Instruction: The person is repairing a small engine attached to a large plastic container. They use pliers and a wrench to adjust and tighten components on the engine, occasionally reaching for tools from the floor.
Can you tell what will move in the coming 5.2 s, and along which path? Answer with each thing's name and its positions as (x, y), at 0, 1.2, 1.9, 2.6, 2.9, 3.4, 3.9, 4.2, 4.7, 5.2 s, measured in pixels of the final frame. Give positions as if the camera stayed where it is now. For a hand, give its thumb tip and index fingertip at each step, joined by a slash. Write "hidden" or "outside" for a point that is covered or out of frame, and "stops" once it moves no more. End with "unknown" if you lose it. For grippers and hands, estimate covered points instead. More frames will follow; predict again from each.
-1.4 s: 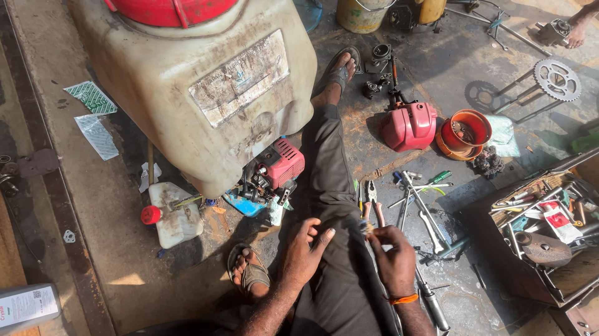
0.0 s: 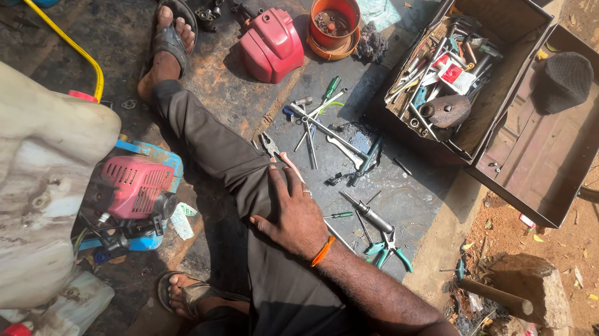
small dark metal tool: hidden hidden hidden (155, 301) (180, 274) (195, 235) (135, 230) (132, 234) (140, 237) hidden
right hand: (256, 225)/(277, 170) (392, 112)/(400, 108) (341, 135)/(342, 131) (177, 308)/(171, 299) (194, 282)/(191, 275) (199, 239)/(201, 239) (134, 228)/(135, 229) (129, 229)/(126, 232) (139, 233)/(139, 230) (115, 245)/(106, 237)

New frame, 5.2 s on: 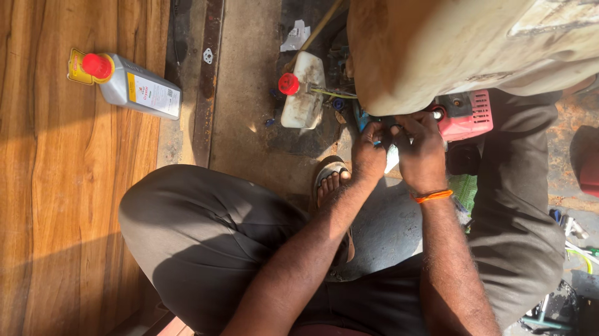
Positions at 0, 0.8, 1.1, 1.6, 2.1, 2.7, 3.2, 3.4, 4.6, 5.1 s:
small dark metal tool: hidden hidden hidden (395, 129) (393, 135) (412, 134) (410, 136) (409, 137) (401, 127) (393, 134)
left hand: (390, 136)/(388, 126) (393, 131)/(386, 128) (392, 128)/(384, 122) (391, 121)/(385, 119) (388, 124)/(384, 121) (398, 130)/(397, 126) (393, 135)/(391, 127) (394, 137)/(388, 130) (391, 126)/(381, 114) (387, 124)/(389, 118)
right hand: (395, 130)/(398, 119) (401, 134)/(400, 113) (412, 137)/(406, 123) (398, 130)/(392, 120) (392, 142)/(389, 134) (409, 148)/(413, 138) (387, 119)/(408, 118) (393, 123)/(411, 122) (403, 138)/(410, 118) (401, 136)/(394, 134)

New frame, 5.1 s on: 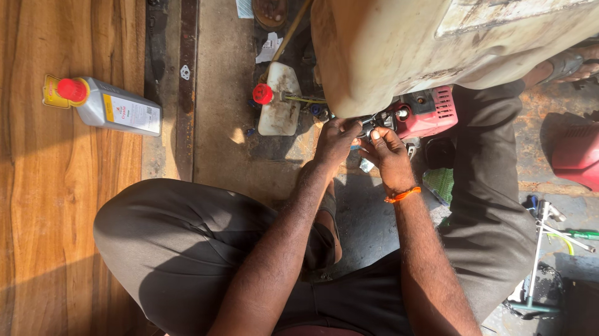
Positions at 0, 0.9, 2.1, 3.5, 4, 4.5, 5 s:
small dark metal tool: (368, 134) hidden (378, 127) (376, 134) (367, 133) hidden hidden
left hand: (360, 125)/(363, 119) (372, 134)/(367, 125) (368, 124)/(370, 121) (361, 124)/(358, 119) (363, 131)/(364, 124) (365, 133)/(361, 131) (368, 137)/(363, 128)
right hand: (375, 136)/(369, 134) (367, 117)/(378, 117) (388, 131)/(379, 124) (370, 143)/(373, 137) (372, 127)/(375, 118) (365, 124)/(369, 121) (370, 119)/(374, 113)

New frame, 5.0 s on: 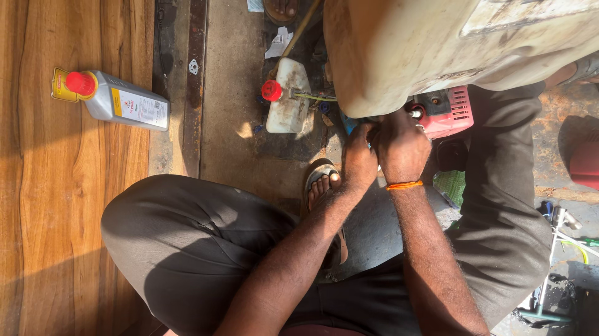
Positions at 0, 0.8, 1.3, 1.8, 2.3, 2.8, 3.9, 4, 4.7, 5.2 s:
small dark metal tool: hidden hidden (373, 133) (391, 140) hidden hidden (391, 143) (396, 130) hidden hidden
left hand: (379, 137)/(374, 127) (370, 116)/(372, 118) (368, 119)/(372, 125) (379, 133)/(377, 121) (383, 136)/(379, 124) (372, 123)/(369, 114) (381, 120)/(381, 114) (380, 122)/(379, 116) (385, 131)/(381, 120) (383, 128)/(381, 123)
right hand: (382, 119)/(386, 112) (379, 130)/(381, 118) (377, 134)/(373, 129) (395, 123)/(394, 113) (385, 113)/(394, 112) (388, 135)/(399, 108) (398, 132)/(392, 134) (408, 128)/(401, 125) (389, 122)/(397, 114) (386, 115)/(388, 114)

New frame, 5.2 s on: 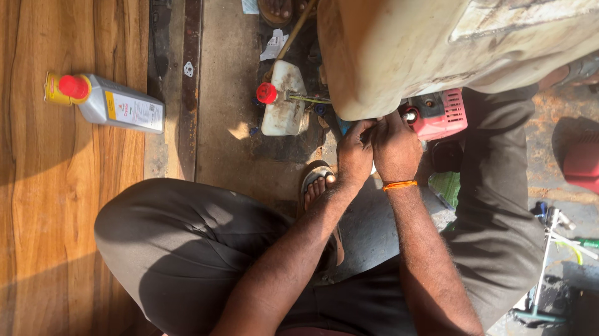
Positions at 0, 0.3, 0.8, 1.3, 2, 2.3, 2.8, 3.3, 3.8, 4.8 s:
small dark metal tool: hidden hidden hidden (381, 126) (381, 137) (392, 121) hidden hidden hidden hidden
left hand: (378, 130)/(376, 125) (375, 132)/(371, 124) (370, 116)/(367, 113) (367, 119)/(368, 116) (379, 119)/(381, 111) (382, 122)/(383, 113) (386, 131)/(384, 118) (380, 133)/(378, 115) (379, 108)/(377, 113) (381, 129)/(383, 120)
right hand: (381, 117)/(383, 117) (377, 111)/(382, 113) (388, 129)/(403, 111) (376, 130)/(382, 126) (388, 141)/(388, 137) (391, 125)/(394, 118) (387, 124)/(395, 112) (386, 114)/(398, 124) (385, 132)/(398, 114) (386, 124)/(389, 116)

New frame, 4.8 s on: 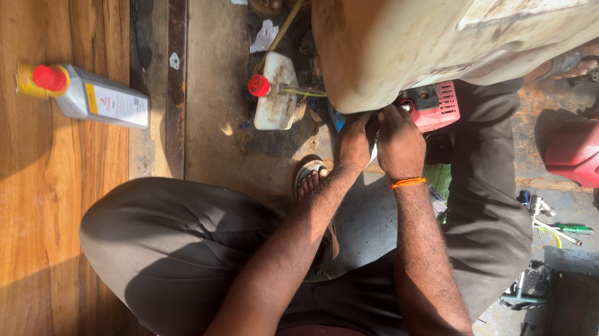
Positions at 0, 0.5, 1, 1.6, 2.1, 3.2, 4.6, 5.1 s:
left hand: (374, 122)/(375, 113) (370, 100)/(372, 117) (373, 115)/(372, 112) (370, 107)/(374, 118) (373, 103)/(372, 121) (369, 101)/(372, 122) (365, 103)/(366, 117) (365, 122)/(374, 117)
right hand: (380, 117)/(383, 109) (383, 122)/(395, 107) (393, 116)/(390, 110) (395, 119)/(394, 109) (379, 123)/(382, 115) (379, 123)/(385, 109) (373, 116)/(378, 103) (372, 128)/(379, 118)

